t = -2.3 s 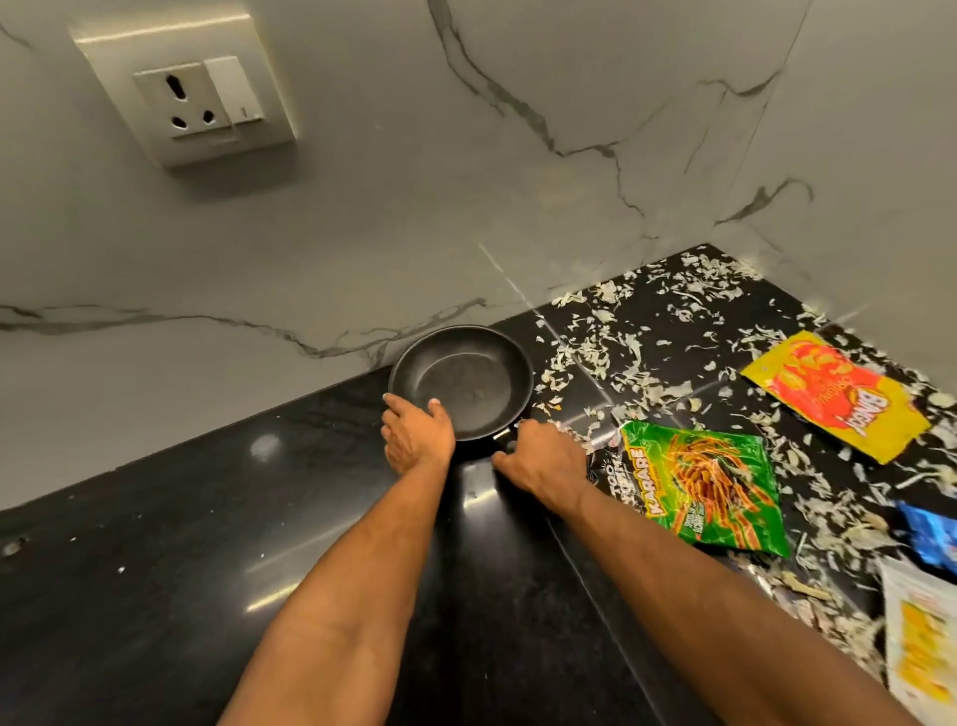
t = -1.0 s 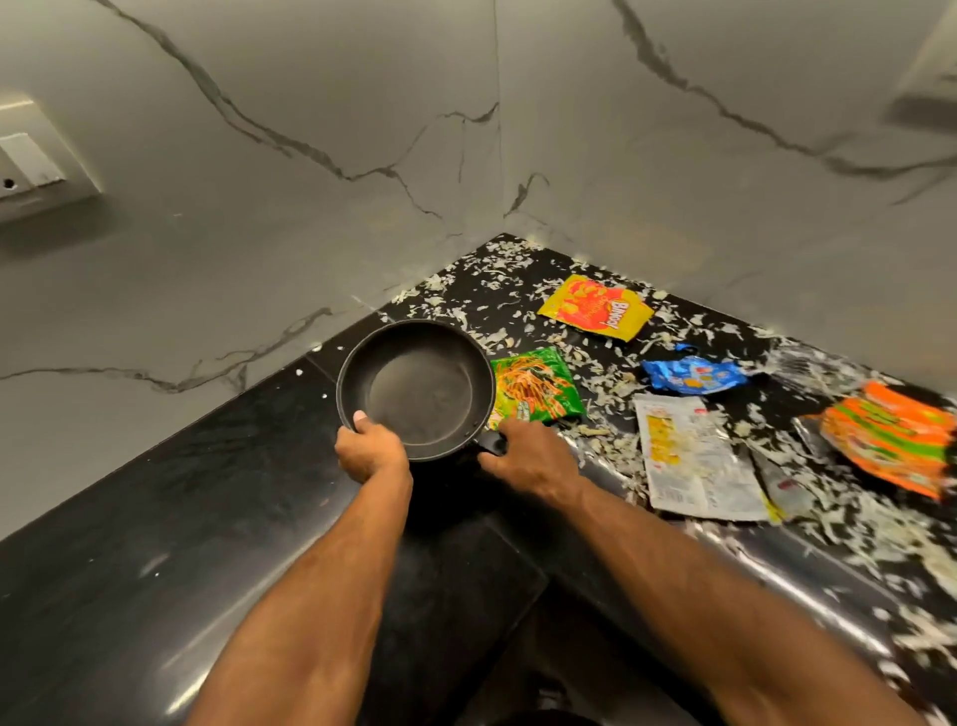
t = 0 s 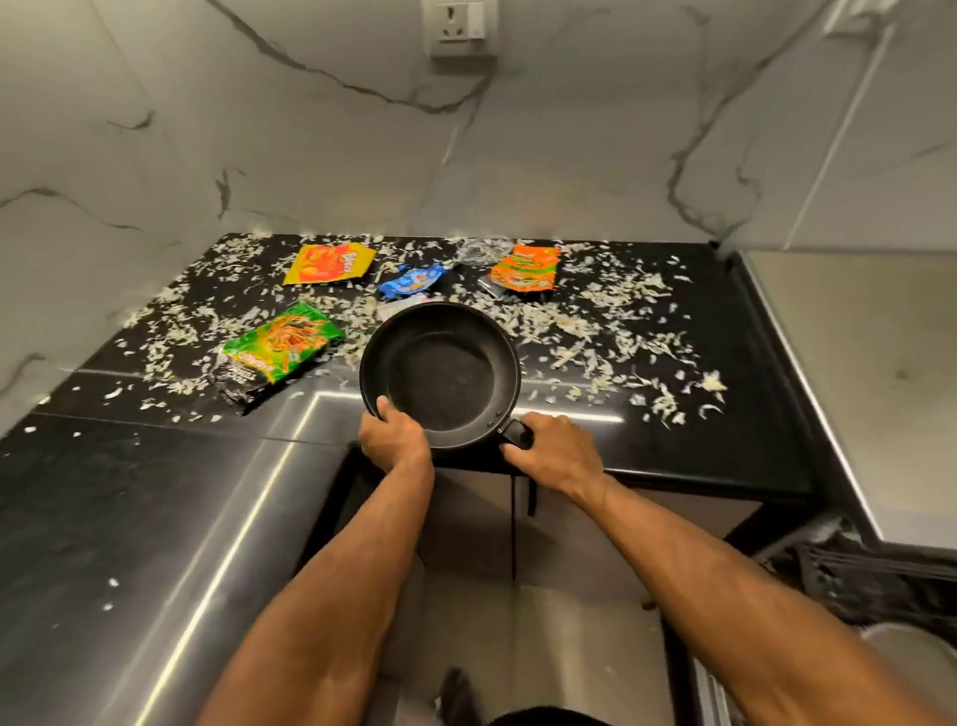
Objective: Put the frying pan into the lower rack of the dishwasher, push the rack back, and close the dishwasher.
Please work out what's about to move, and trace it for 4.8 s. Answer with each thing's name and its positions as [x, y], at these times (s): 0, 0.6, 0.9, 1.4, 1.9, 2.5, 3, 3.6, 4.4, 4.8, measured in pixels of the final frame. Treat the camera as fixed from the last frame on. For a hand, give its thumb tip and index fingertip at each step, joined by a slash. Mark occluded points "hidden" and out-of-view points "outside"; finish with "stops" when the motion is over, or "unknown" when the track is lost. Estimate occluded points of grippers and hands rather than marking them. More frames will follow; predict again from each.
black and teal frying pan: [440, 376] [634, 461] [721, 539] outside outside outside outside outside outside outside
left hand: [373, 399]/[382, 405] [559, 472]/[567, 482] [638, 537]/[644, 539] outside outside outside outside outside outside outside
right hand: [503, 446]/[515, 443] [706, 585]/[721, 583] [792, 707]/[815, 707] outside outside outside outside outside outside outside

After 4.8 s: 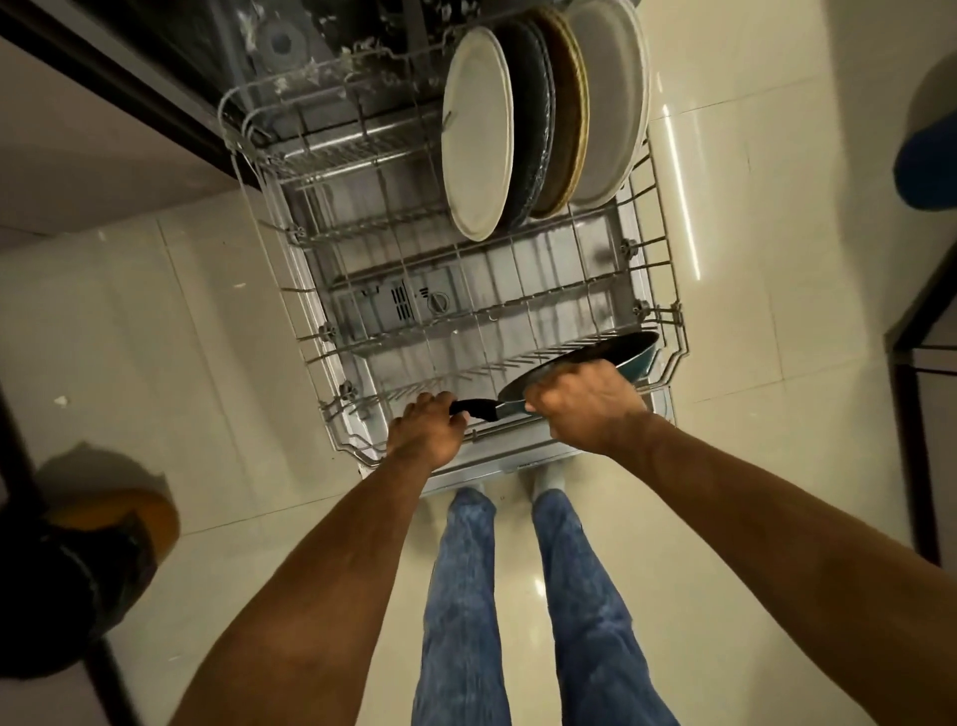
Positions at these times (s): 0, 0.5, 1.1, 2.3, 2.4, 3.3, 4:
black and teal frying pan: [580, 364] [583, 376] [602, 366] [596, 382] [596, 382] [574, 307] [547, 144]
wire dishwasher rack with plates: [461, 257] [461, 257] [461, 257] [470, 255] [470, 252] [449, 173] [418, 48]
left hand: [463, 409]/[454, 398] [459, 410]/[453, 400] [476, 416]/[467, 400] [464, 411]/[458, 429] [460, 402]/[468, 426] [419, 319]/[459, 352] [364, 175]/[408, 220]
right hand: [541, 400]/[524, 381] [528, 408]/[514, 385] [548, 396]/[537, 376] [623, 397]/[612, 410] [622, 401]/[601, 422] [604, 310]/[562, 320] [566, 153]/[527, 173]

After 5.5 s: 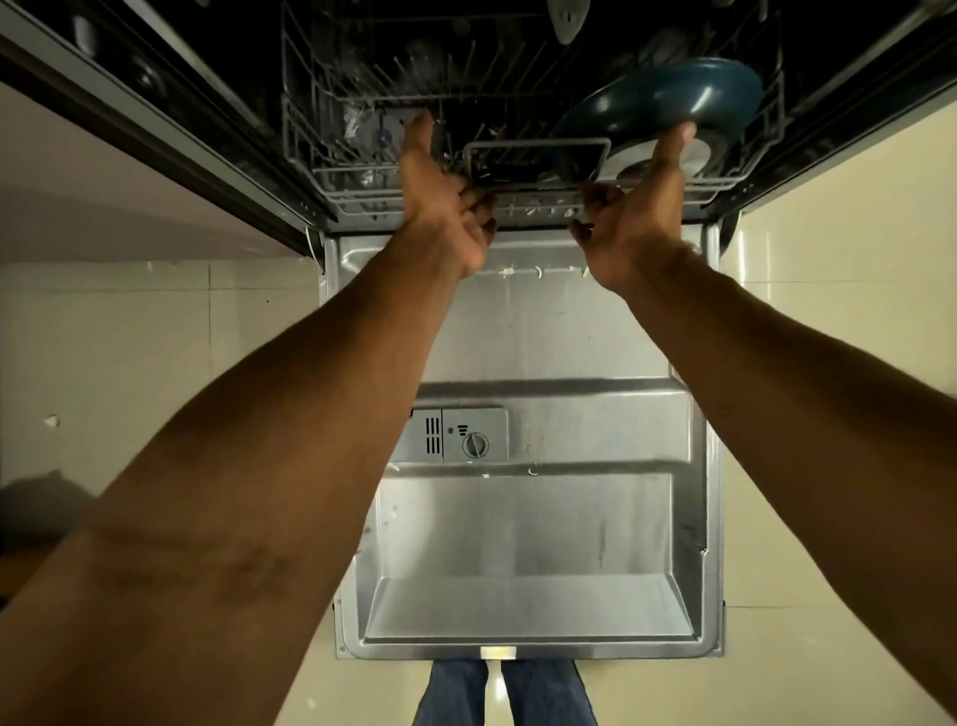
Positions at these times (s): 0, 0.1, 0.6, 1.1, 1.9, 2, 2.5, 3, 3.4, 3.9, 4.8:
wire dishwasher rack with plates: [531, 97] [523, 125] stops
stainless steel dishwasher door: [526, 434] [526, 434] [526, 434] [526, 434] [526, 434] [521, 435] [523, 469] [532, 485] [536, 499] [570, 540] [684, 506]
left hand: [438, 110]/[479, 174] [444, 129]/[477, 181] [504, 341]/[485, 344] [501, 559]/[475, 527] [451, 686]/[458, 688] [457, 682]/[463, 684] [461, 635]/[469, 627] [455, 642]/[458, 615] outside/[461, 699] outside unknown
right hand: [673, 124]/[635, 153] [674, 136]/[636, 163] [612, 346]/[600, 330] [601, 546]/[595, 511] [633, 690]/[616, 664] [624, 681]/[612, 663] [585, 636]/[581, 625] [574, 632]/[569, 625] outside/[598, 705] outside unknown

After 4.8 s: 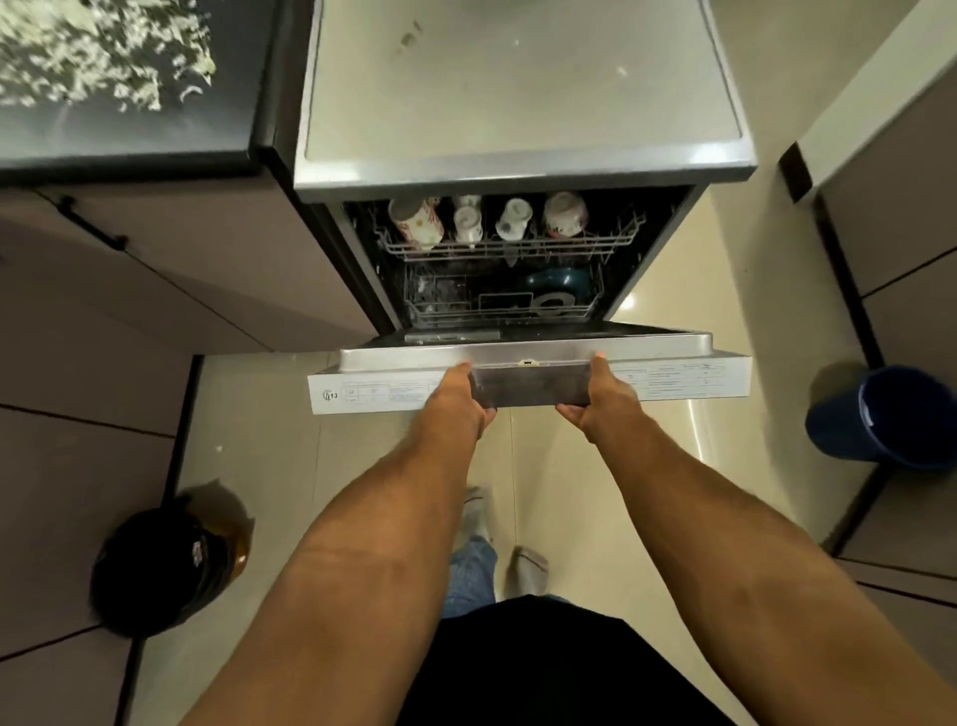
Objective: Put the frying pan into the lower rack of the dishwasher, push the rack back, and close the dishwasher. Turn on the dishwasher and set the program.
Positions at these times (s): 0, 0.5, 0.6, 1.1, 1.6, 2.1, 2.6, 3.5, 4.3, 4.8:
stainless steel dishwasher door: [526, 359] [531, 300] [529, 292] [521, 273] [517, 269] stops
left hand: [478, 351]/[469, 388] [466, 283]/[455, 305] [462, 278]/[453, 296] [429, 243]/[421, 255] [430, 238]/[418, 165] [429, 224]/[422, 150] [432, 212]/[424, 151] [452, 135]/[426, 94] outside outside
right hand: [589, 347]/[601, 389] [595, 283]/[629, 302] [592, 272]/[630, 287] [584, 240]/[614, 180] [572, 229]/[594, 141] [575, 212]/[597, 154] [578, 203]/[599, 154] [561, 130]/[575, 115] outside outside

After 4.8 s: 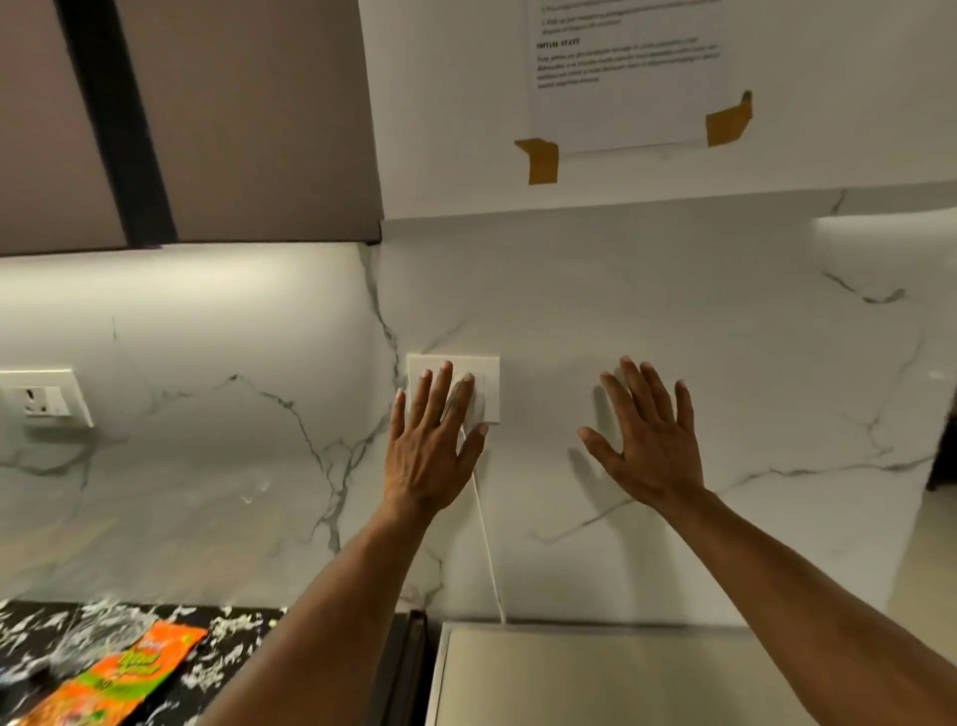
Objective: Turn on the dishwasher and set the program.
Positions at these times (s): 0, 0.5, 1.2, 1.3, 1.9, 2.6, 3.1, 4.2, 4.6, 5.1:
left hand: [479, 427]/[463, 376] [429, 390]/[421, 349] [433, 397]/[422, 355] [435, 404]/[421, 360] [444, 597]/[428, 530] outside unknown
right hand: [585, 429]/[608, 376] [565, 384]/[585, 330] [569, 388]/[587, 332] [568, 397]/[585, 341] [600, 608]/[618, 536] outside unknown

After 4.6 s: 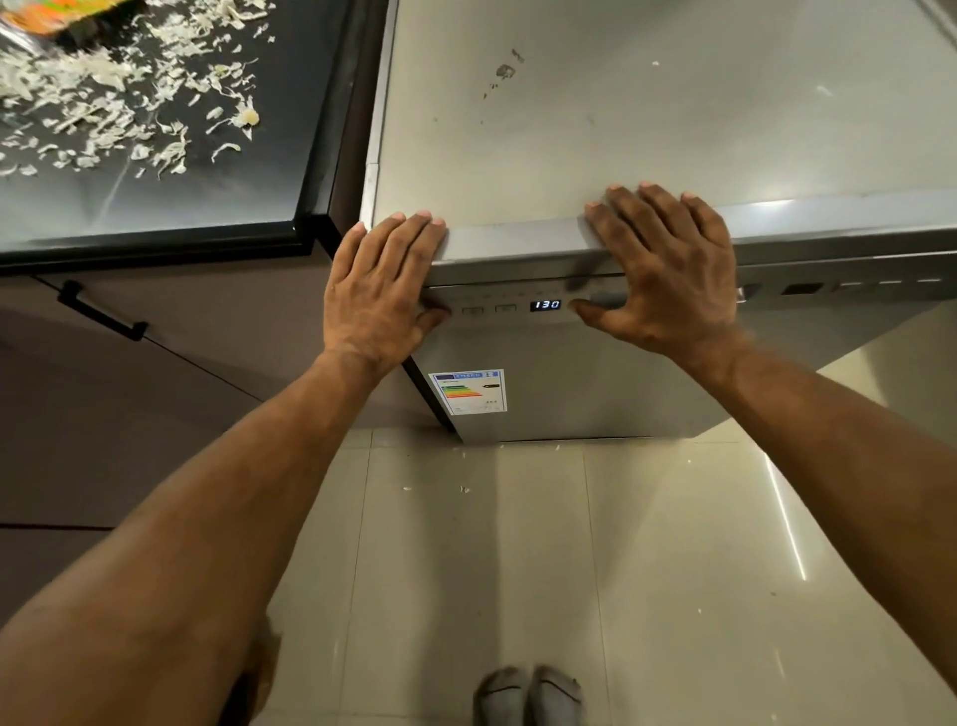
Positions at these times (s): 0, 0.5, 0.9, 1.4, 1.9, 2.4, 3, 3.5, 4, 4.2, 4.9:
left hand: [442, 312]/[429, 218] [445, 315]/[433, 218] [443, 314]/[432, 220] [475, 309]/[433, 220] [474, 306]/[431, 223] [473, 302]/[429, 223] [475, 308]/[432, 220] [641, 311]/[635, 224] [830, 281]/[827, 196] [836, 284]/[842, 187] [824, 284]/[844, 188]
right hand: [575, 300]/[602, 201] [577, 304]/[603, 200] [578, 303]/[601, 199] [579, 298]/[603, 199] [577, 297]/[602, 199] [580, 297]/[604, 199] [590, 305]/[600, 196] [756, 318]/[779, 207] [951, 305]/outside [945, 294]/outside [946, 264]/outside

